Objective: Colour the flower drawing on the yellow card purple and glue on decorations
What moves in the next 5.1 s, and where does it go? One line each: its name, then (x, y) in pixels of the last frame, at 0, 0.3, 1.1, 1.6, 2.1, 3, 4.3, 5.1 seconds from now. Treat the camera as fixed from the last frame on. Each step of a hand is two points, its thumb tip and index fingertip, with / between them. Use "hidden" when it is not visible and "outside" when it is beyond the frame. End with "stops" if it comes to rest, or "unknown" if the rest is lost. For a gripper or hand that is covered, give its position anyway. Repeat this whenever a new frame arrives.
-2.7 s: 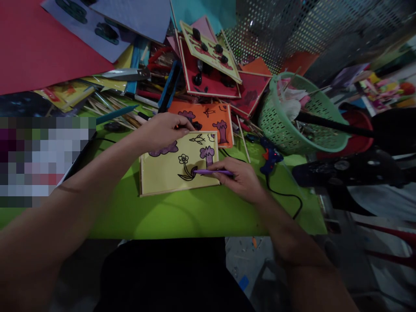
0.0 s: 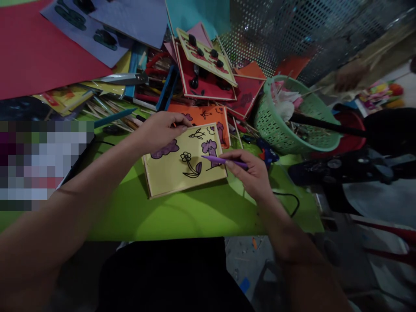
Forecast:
purple marker: (224, 161) (221, 163) (208, 166) stops
right hand: (224, 163)/(220, 159) (220, 164)/(217, 161) (206, 168)/(201, 165) stops

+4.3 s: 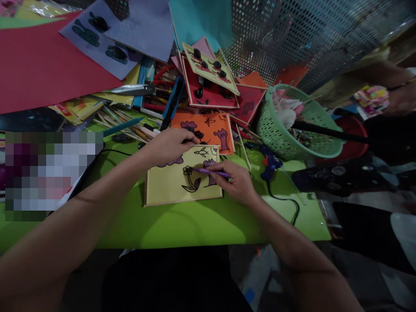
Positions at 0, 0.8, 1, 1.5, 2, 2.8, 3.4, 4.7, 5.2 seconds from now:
yellow card with flower drawing: (183, 174) (184, 175) (184, 175) (184, 174) (183, 176) (184, 174) (184, 174) (187, 179) (200, 203)
purple marker: (213, 172) (213, 172) (213, 172) (213, 172) (212, 172) (217, 169) (213, 173) (241, 155) (274, 160)
left hand: (193, 145)/(196, 148) (194, 145)/(196, 148) (193, 145)/(196, 148) (193, 145)/(196, 147) (194, 143)/(196, 149) (193, 144)/(196, 147) (193, 144)/(196, 147) (196, 145)/(200, 148) (204, 169)/(207, 171)
right hand: (211, 174)/(204, 171) (211, 173)/(205, 171) (211, 173)/(205, 171) (210, 173)/(204, 170) (210, 173)/(204, 170) (215, 170)/(210, 168) (211, 174)/(205, 171) (241, 157)/(237, 147) (280, 165)/(275, 151)

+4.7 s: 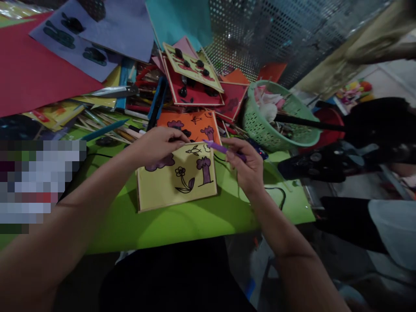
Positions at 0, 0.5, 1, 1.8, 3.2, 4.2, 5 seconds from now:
yellow card with flower drawing: (176, 177) (191, 200) stops
purple marker: (225, 150) (254, 151) (224, 137) (201, 129) (206, 132) stops
white marker: (135, 134) (135, 134) (135, 134) hidden hidden (227, 174) (284, 184)
black marker cap: hidden hidden hidden hidden hidden (201, 185) (134, 223)
orange card with drawings: (189, 129) (189, 129) (189, 129) (189, 129) (198, 124) (200, 127) (200, 127)
left hand: (183, 144)/(188, 147) (194, 166)/(197, 169) (112, 141)/(116, 140) (138, 130)/(142, 132) unknown
right hand: (226, 152)/(222, 143) (261, 156)/(256, 143) (223, 140)/(223, 129) (202, 128)/(198, 126) (221, 119)/(221, 113) (231, 168)/(219, 181) (289, 184)/(276, 183)

